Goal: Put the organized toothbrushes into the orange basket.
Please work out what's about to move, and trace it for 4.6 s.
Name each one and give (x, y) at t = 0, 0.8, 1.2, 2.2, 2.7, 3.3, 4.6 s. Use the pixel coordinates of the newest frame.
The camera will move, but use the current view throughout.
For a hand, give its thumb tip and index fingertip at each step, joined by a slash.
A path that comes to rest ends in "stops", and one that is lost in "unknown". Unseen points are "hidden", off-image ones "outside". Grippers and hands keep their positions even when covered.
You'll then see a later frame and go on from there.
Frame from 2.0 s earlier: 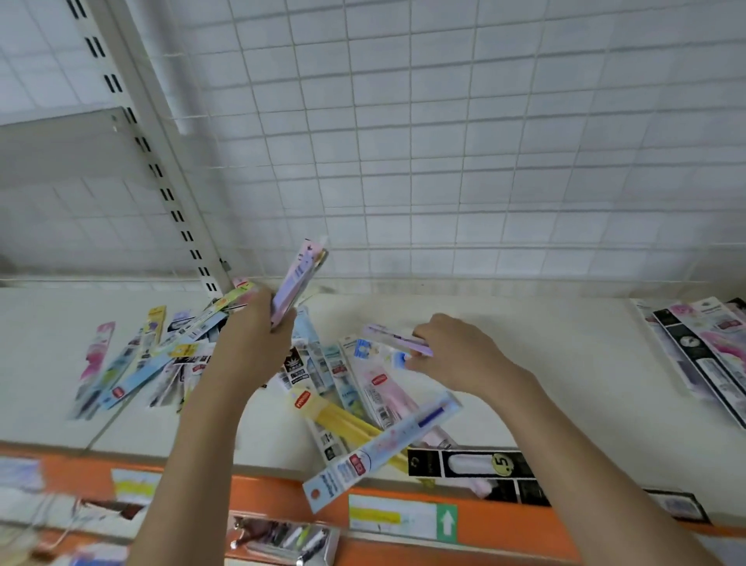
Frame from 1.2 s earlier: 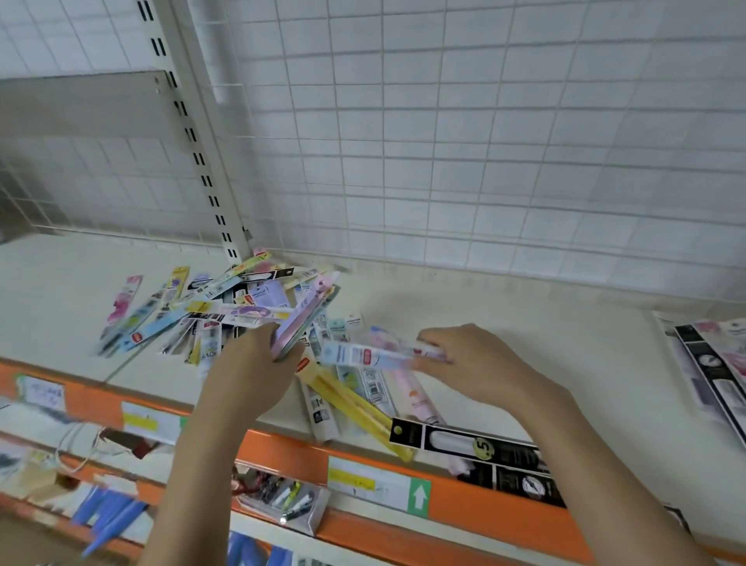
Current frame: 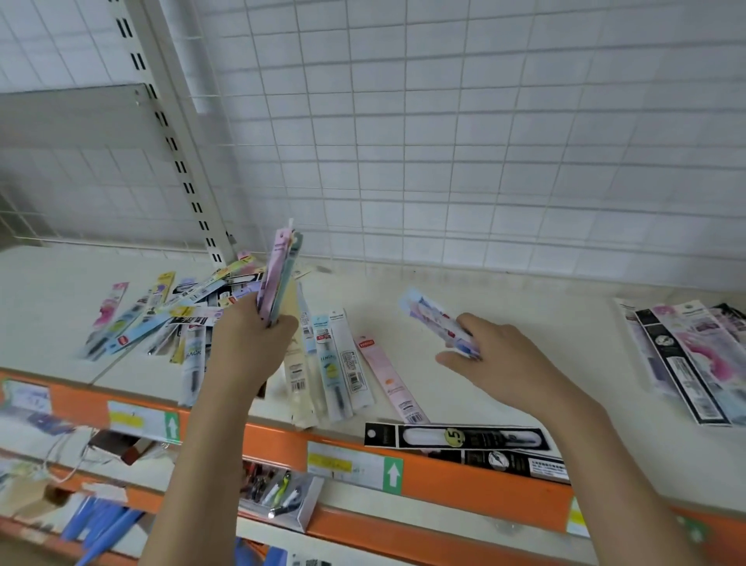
bunch of pink and multicolored toothbrush packs: (276, 282) (306, 288) (306, 288) (209, 270) (188, 267) (183, 252) (160, 273)
bunch of purple and blue toothbrush packs: (446, 328) (448, 393) (492, 372) (427, 299) (373, 317) (337, 321) (286, 335)
yellow toothbrush pack: (296, 362) (324, 346) (327, 352) (245, 331) hidden hidden hidden
black toothbrush pack: (457, 438) (428, 403) hidden hidden hidden hidden hidden
black toothbrush pack: (507, 463) (507, 463) (507, 463) (492, 372) hidden hidden hidden
pale pink toothbrush pack: (393, 383) (393, 383) (393, 383) (393, 383) (382, 348) hidden hidden
left hand: (281, 318)/(267, 325) (315, 304)/(312, 326) (316, 306)/(310, 333) (229, 286)/(235, 305) (222, 276)/(199, 299) (203, 265)/(185, 283) (173, 285)/(164, 301)
right hand: (436, 350)/(459, 352) (446, 416)/(481, 414) (479, 419)/(499, 395) (415, 309)/(427, 314) (363, 344)/(397, 338) (311, 351)/(355, 341) (265, 363)/(298, 355)

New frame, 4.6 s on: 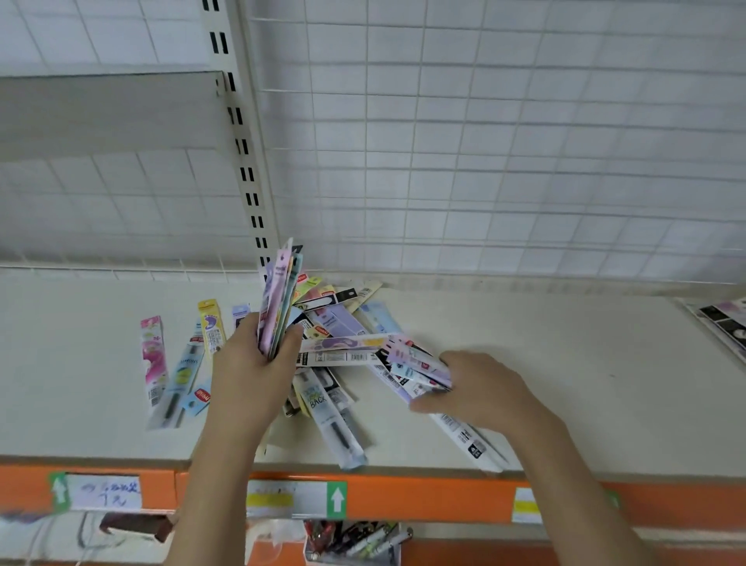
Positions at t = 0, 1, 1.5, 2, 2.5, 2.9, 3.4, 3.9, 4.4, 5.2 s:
bunch of pink and multicolored toothbrush packs: (277, 308) (357, 320) (299, 283) (245, 278) (374, 308) (368, 307) (277, 279) (267, 291) (244, 305) (307, 335)
bunch of purple and blue toothbrush packs: (422, 366) (484, 322) (450, 309) (426, 301) (449, 304) (439, 300) (413, 312) (408, 315) (387, 302) (406, 307)
white toothbrush pack with black top: (449, 422) (506, 388) hidden hidden hidden hidden hidden hidden hidden hidden
left hand: (298, 322)/(283, 343) (340, 345)/(330, 343) (311, 299)/(304, 326) (264, 289)/(259, 290) (384, 328)/(355, 336) (356, 339)/(341, 319) (297, 304)/(288, 320) (284, 299)/(285, 306) (261, 318)/(261, 334) (331, 360)/(285, 374)
right hand: (408, 402)/(439, 387) (482, 335)/(484, 341) (451, 319)/(454, 325) (429, 318)/(434, 320) (455, 320)/(466, 324) (439, 320)/(460, 321) (417, 340)/(436, 329) (395, 345)/(424, 339) (398, 324)/(400, 321) (404, 325)/(416, 329)

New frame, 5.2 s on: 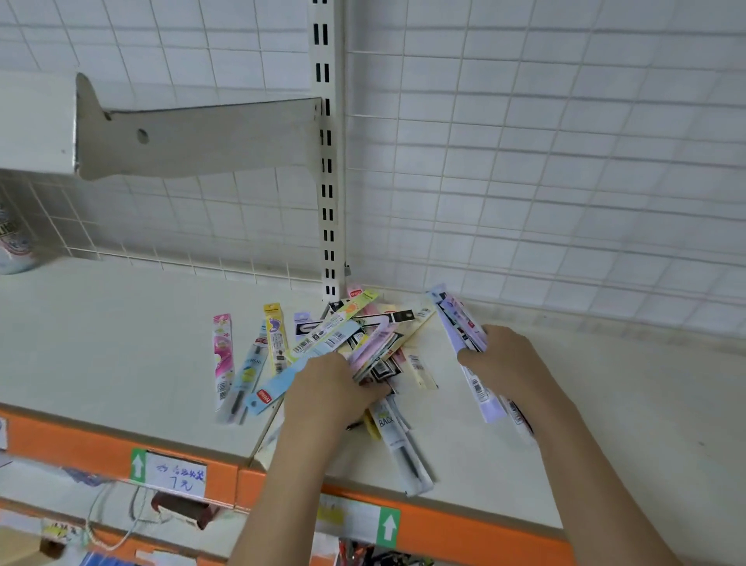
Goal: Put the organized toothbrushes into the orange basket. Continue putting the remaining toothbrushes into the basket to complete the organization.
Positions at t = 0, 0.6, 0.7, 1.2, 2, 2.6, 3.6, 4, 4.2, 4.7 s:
bunch of pink and multicolored toothbrush packs: (369, 352) (339, 309) (315, 300) (257, 288) (432, 301) (724, 376) outside outside outside outside
bunch of purple and blue toothbrush packs: (469, 336) (460, 331) (451, 331) (437, 303) (592, 319) outside outside outside outside outside
left hand: (390, 380)/(346, 388) (342, 332)/(344, 342) (324, 320)/(329, 323) (281, 296)/(271, 305) (470, 296)/(457, 304) outside outside outside outside outside
right hand: (465, 354)/(478, 360) (447, 359)/(470, 357) (440, 359)/(465, 360) (423, 318)/(430, 327) (562, 326)/(566, 330) outside outside outside outside outside

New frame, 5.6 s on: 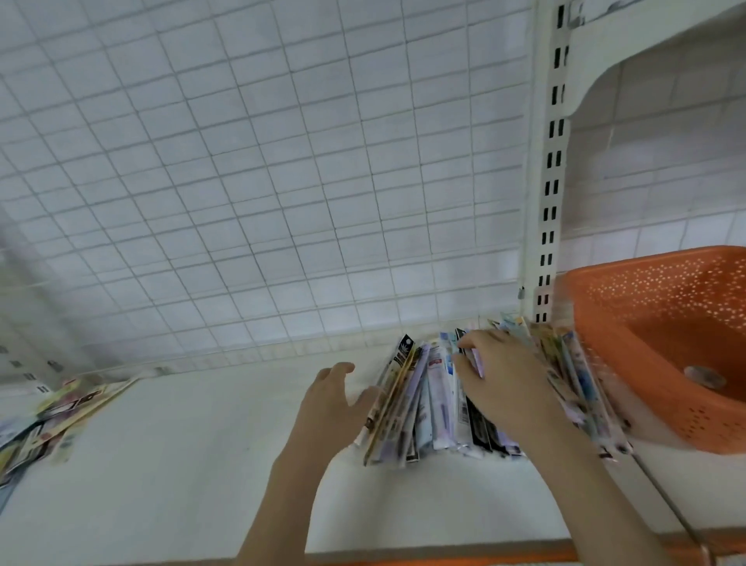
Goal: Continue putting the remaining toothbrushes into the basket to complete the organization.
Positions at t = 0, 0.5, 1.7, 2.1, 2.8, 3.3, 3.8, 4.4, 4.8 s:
left hand: (372, 377)/(352, 352) (149, 456)/(146, 444) outside outside outside outside outside outside outside
right hand: (456, 348)/(454, 345) (248, 422)/(256, 404) (130, 442)/(135, 442) (27, 450)/(32, 453) (34, 454)/(31, 460) (10, 445)/(7, 449) (31, 433)/(33, 436) outside outside/(17, 424)

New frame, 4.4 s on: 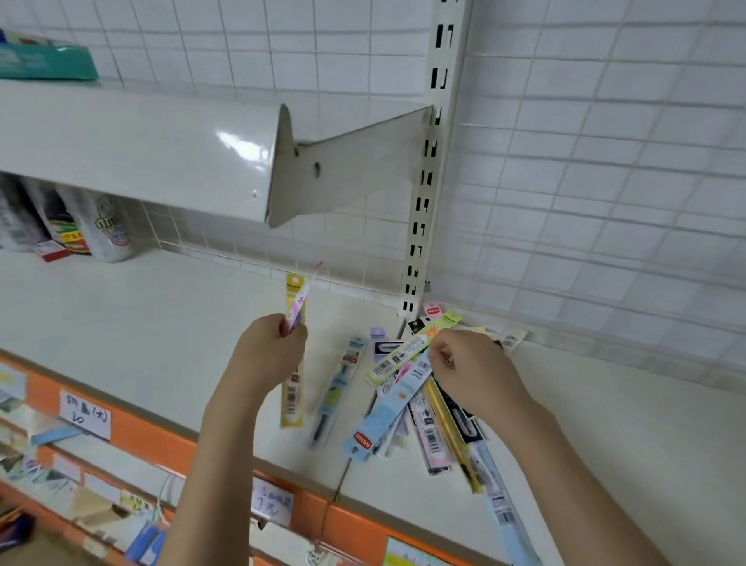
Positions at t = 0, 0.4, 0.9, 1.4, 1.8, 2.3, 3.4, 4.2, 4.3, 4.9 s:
bunch of pink, yellow and black toothbrush packs: (295, 321) (276, 341) (320, 346) (346, 354) (338, 346) (344, 317) (456, 324) (413, 330) (411, 335) (446, 357)
bunch of green, yellow and blue toothbrush packs: hidden (404, 354) (454, 324) (509, 340) (489, 352) (442, 366) (630, 341) (518, 339) (498, 343) (529, 376)
blue toothbrush pack with red logo: (390, 406) (390, 406) (390, 406) (390, 406) (390, 406) (422, 429) (601, 375) hidden hidden hidden
left hand: (297, 325)/(287, 345) (280, 342)/(287, 358) (330, 358)/(316, 372) (347, 374)/(327, 381) (332, 361)/(330, 372) (349, 336)/(345, 355) (450, 341)/(449, 355) (401, 333)/(398, 357) (396, 339)/(398, 365) (456, 371)/(437, 398)
right hand: (435, 347)/(428, 351) (409, 336)/(419, 347) (454, 329)/(446, 331) (518, 373)/(519, 310) (497, 372)/(502, 391) (433, 388)/(467, 406) (605, 348)/(641, 379) (525, 341)/(536, 364) (527, 358)/(500, 357) (543, 383)/(530, 377)

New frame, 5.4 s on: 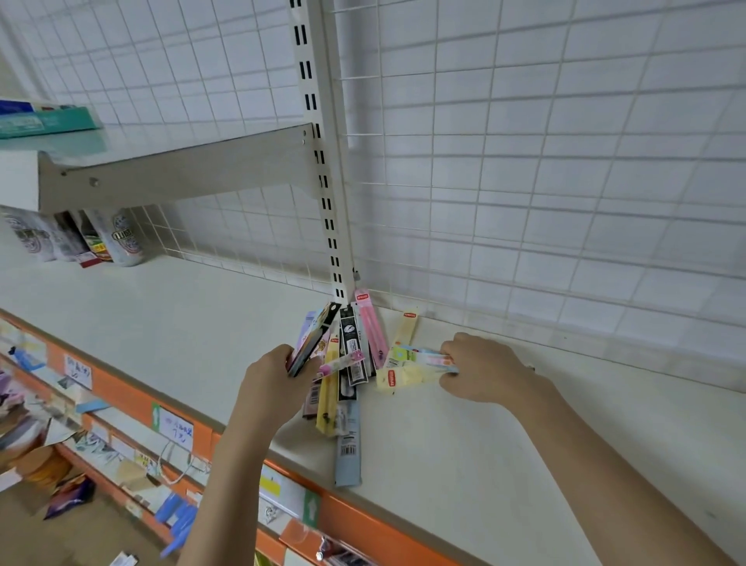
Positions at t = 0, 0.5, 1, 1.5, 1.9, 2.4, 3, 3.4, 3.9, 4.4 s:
bunch of pink, yellow and black toothbrush packs: (311, 343) (324, 344) (325, 346) (242, 311) (254, 310) (259, 298) (283, 321) (306, 326) (265, 317) (260, 315)
bunch of green, yellow and blue toothbrush packs: (424, 361) (437, 335) (438, 326) (410, 316) (406, 326) (390, 296) (401, 309) (403, 325) (379, 323) (376, 322)
bright pink toothbrush pack: (372, 327) (372, 327) (372, 327) (372, 327) (372, 327) (372, 327) (409, 331) hidden hidden hidden
lavender toothbrush pack: hidden hidden (289, 339) (289, 339) (289, 339) (289, 339) (287, 346) (293, 336) (252, 318) (248, 308)
black and white toothbrush pack: hidden hidden (355, 343) (355, 343) (355, 343) (355, 343) (355, 343) (355, 343) (355, 343) (375, 344)
left hand: (311, 357)/(290, 377) (325, 363)/(299, 376) (317, 361)/(299, 372) (249, 312)/(253, 324) (262, 315)/(262, 333) (262, 300)/(264, 320) (289, 337)/(273, 352) (297, 349)/(289, 357) (254, 335)/(252, 343) (256, 330)/(255, 329)
right hand: (444, 372)/(451, 365) (444, 346)/(465, 346) (451, 343)/(455, 358) (410, 324)/(420, 348) (414, 346)/(418, 351) (395, 314)/(394, 329) (404, 333)/(411, 330) (406, 337)/(408, 358) (382, 338)/(386, 352) (374, 346)/(387, 350)

